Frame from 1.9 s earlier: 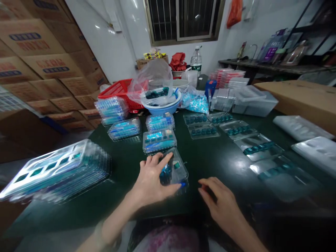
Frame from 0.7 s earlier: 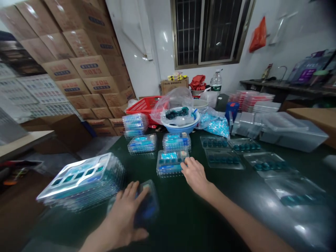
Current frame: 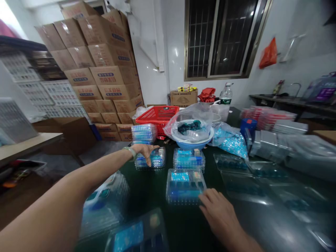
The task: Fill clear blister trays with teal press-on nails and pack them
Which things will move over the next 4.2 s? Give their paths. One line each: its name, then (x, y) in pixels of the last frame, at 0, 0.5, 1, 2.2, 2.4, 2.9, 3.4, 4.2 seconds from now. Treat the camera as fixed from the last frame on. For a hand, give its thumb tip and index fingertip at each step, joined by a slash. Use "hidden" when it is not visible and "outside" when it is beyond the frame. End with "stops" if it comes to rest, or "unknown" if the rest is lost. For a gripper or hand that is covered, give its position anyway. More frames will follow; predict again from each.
clear blister lid with teal nails: (242, 185) (242, 185) (241, 183) (200, 220) (204, 217) (198, 209) outside outside
right hand: (207, 203)/(201, 201) (229, 217)/(222, 209) (265, 199)/(262, 202) outside/(219, 231) outside/(213, 228) outside/(299, 225) outside outside

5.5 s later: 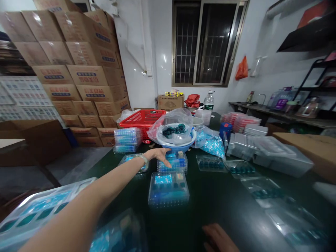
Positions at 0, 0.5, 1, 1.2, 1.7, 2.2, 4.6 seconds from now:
clear tray with blue nail kit: (172, 160) (175, 158) (180, 155) (210, 207) outside outside outside
clear blister lid with teal nails: (211, 164) (211, 164) (211, 164) (211, 164) (218, 177) (198, 236) outside

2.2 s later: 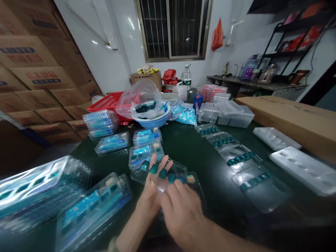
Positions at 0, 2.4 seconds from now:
clear blister lid with teal nails: (160, 172) (83, 213)
left hand: (154, 174)/(155, 154) (24, 244)/(10, 239)
right hand: (168, 197)/(166, 204) (153, 199)/(153, 186)

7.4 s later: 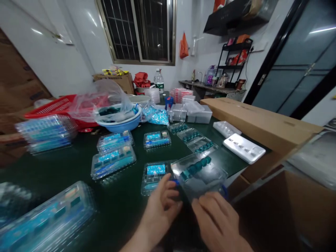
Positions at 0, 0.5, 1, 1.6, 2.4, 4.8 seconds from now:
clear tray with blue nail kit: (156, 178) (156, 178) (156, 178) (156, 178) (168, 171) hidden
clear blister lid with teal nails: (198, 172) (145, 176) (117, 187) (169, 170) (168, 170) hidden
clear tray with blue nail kit: (115, 141) (115, 141) (115, 141) (115, 141) (115, 141) (133, 134)
left hand: (181, 201)/(170, 176) (107, 177)/(133, 171) (97, 179)/(147, 172) (160, 190)/(174, 159) (155, 191)/(177, 165) (131, 130)/(126, 131)
right hand: (203, 210)/(193, 204) (146, 218)/(142, 240) unknown

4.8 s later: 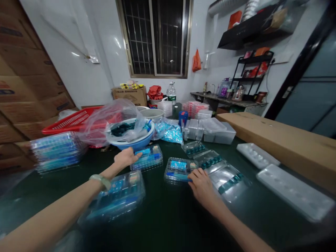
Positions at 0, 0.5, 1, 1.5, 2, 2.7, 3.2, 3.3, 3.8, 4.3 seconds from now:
clear tray with blue nail kit: (146, 157) (147, 157) (164, 166) (201, 183) (209, 248) outside stops
clear blister lid with teal nails: (229, 182) (229, 182) (231, 183) (245, 195) (246, 204) (251, 209) (225, 207) (219, 213) (192, 237) (171, 208)
left hand: (144, 152)/(138, 151) (153, 155)/(156, 146) unknown
right hand: (191, 181)/(189, 181) (241, 197)/(231, 189) (239, 200)/(234, 199) (241, 206)/(237, 209) (245, 218)/(245, 223) (241, 213)/(239, 214) (234, 220)/(232, 223) (223, 229)/(223, 235) (242, 190)/(245, 196) (246, 206)/(242, 203)

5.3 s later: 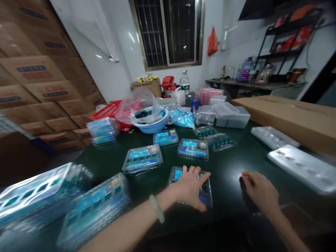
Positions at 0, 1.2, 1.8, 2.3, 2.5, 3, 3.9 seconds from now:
clear tray with blue nail kit: (193, 148) (193, 148) (194, 151) (200, 158) (202, 161) stops
clear tray with blue nail kit: (191, 187) (110, 189) hidden hidden hidden hidden hidden
clear blister lid with teal nails: (191, 185) (110, 189) hidden hidden hidden hidden hidden
clear tray with blue nail kit: (166, 138) (166, 138) (167, 137) (173, 139) (174, 142) (176, 143) (169, 143)
clear blister lid with teal nails: (220, 142) (220, 142) (220, 142) (220, 142) (218, 139) (239, 146) (168, 113)
left hand: (212, 213)/(215, 174) (145, 166)/(153, 143) (169, 135)/(170, 129) (178, 138)/(180, 131) (179, 145)/(183, 131) (186, 144)/(187, 127) (165, 111)/(173, 107)
right hand: (245, 176)/(244, 175) (160, 164)/(158, 165) (203, 159)/(199, 159) (226, 152)/(221, 150) (231, 145)/(227, 145) (243, 154)/(239, 155) (174, 125)/(174, 127)

